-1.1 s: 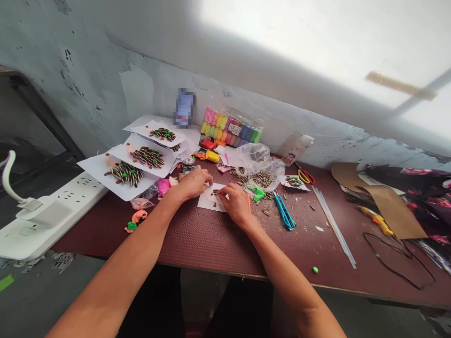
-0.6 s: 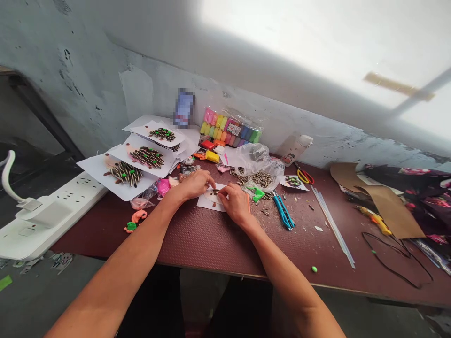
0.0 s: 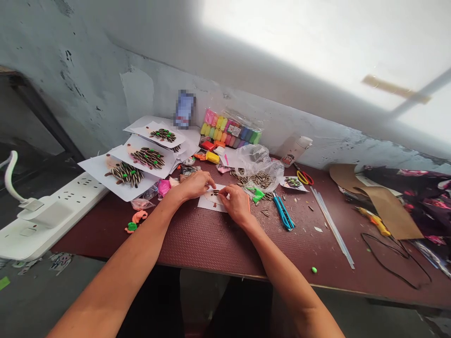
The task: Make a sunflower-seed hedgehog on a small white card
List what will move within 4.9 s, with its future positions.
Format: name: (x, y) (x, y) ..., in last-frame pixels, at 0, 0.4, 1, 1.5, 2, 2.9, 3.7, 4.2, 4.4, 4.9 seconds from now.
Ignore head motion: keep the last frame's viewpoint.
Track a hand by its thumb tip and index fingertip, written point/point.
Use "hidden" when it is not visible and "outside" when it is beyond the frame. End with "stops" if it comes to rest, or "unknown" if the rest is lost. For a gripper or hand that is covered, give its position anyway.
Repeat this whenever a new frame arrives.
striped sunflower seed: hidden hidden hidden (229, 187) (218, 193) (217, 193) (216, 194) hidden hidden hidden
right hand: (220, 194)/(218, 196) (237, 184)/(231, 184) (240, 182)/(237, 185) (229, 186)/(227, 187) (222, 196)/(217, 196) (221, 195)/(217, 196) (221, 195)/(217, 196) (241, 185)/(235, 185) (244, 184)/(239, 183) (233, 174)/(231, 175)

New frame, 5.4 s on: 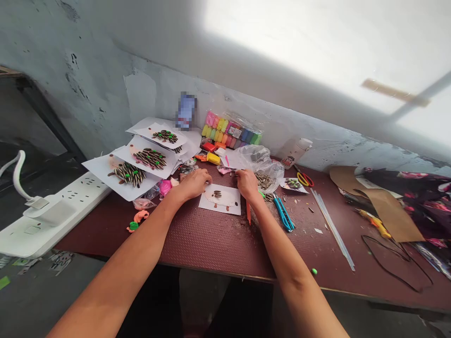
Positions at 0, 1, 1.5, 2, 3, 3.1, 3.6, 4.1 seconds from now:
striped sunflower seed: hidden (223, 190) (216, 195) (216, 196) (216, 196) (215, 196) hidden hidden
right hand: (238, 177)/(233, 174) (226, 189)/(223, 190) (221, 197)/(216, 198) (219, 196)/(216, 198) (219, 195)/(217, 200) (219, 196)/(217, 200) (229, 189)/(222, 188) (234, 174)/(228, 174)

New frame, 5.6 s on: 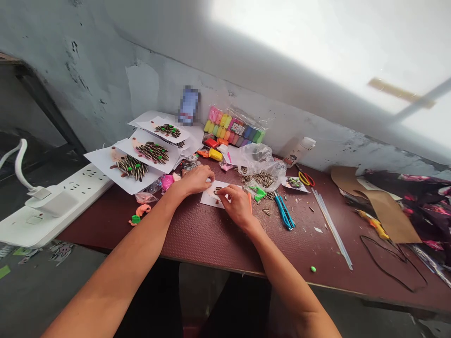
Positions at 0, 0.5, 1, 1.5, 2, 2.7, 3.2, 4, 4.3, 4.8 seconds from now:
striped sunflower seed: hidden hidden hidden hidden hidden hidden (228, 185) (215, 194) stops
right hand: (220, 193)/(215, 195) (218, 193)/(214, 194) (218, 193)/(214, 195) (219, 193)/(215, 197) (235, 185)/(231, 187) (241, 178)/(238, 179) (230, 186)/(225, 187) (218, 195)/(213, 196) stops

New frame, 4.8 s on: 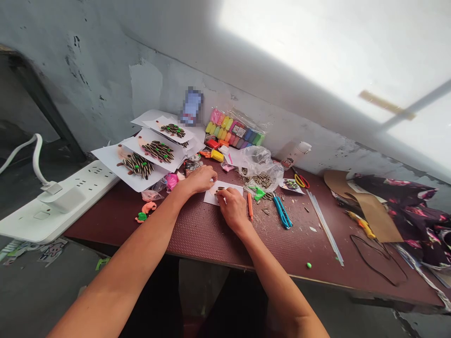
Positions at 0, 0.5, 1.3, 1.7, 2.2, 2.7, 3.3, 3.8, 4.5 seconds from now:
right hand: (218, 194)/(215, 195) (220, 194)/(216, 197) (225, 195)/(222, 198) (239, 191)/(235, 195) (239, 183)/(234, 185) (244, 185)/(238, 183) (243, 183)/(242, 184) (243, 177)/(240, 178) (228, 186)/(225, 187)

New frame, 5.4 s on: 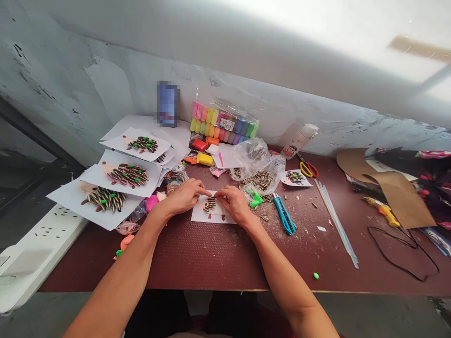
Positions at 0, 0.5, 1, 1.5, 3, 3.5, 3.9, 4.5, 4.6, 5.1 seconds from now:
left hand: (195, 195)/(212, 197) (195, 196)/(211, 198) (196, 195)/(212, 198) (196, 195)/(211, 198) (200, 184)/(201, 189) (201, 183)/(203, 186) stops
right hand: (218, 196)/(213, 197) (217, 196)/(213, 198) (216, 197)/(212, 199) (216, 197)/(211, 199) (236, 177)/(231, 173) (233, 180)/(230, 179) (231, 178)/(228, 178) (228, 184)/(227, 184) (230, 183)/(230, 183) (224, 189)/(222, 187)

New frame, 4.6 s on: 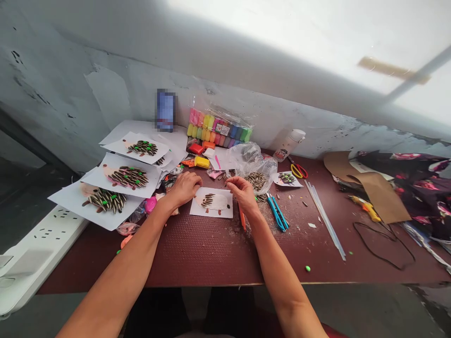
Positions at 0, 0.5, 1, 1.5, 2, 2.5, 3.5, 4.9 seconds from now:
striped sunflower seed: (225, 183) (220, 190) (215, 195) (214, 196) (213, 196) (213, 196) (212, 196) hidden
right hand: (226, 183)/(226, 183) (221, 189)/(219, 188) (220, 196)/(214, 195) (218, 195)/(214, 196) (217, 195)/(213, 196) (216, 195)/(212, 197) (215, 196)/(211, 199) (223, 180)/(221, 181)

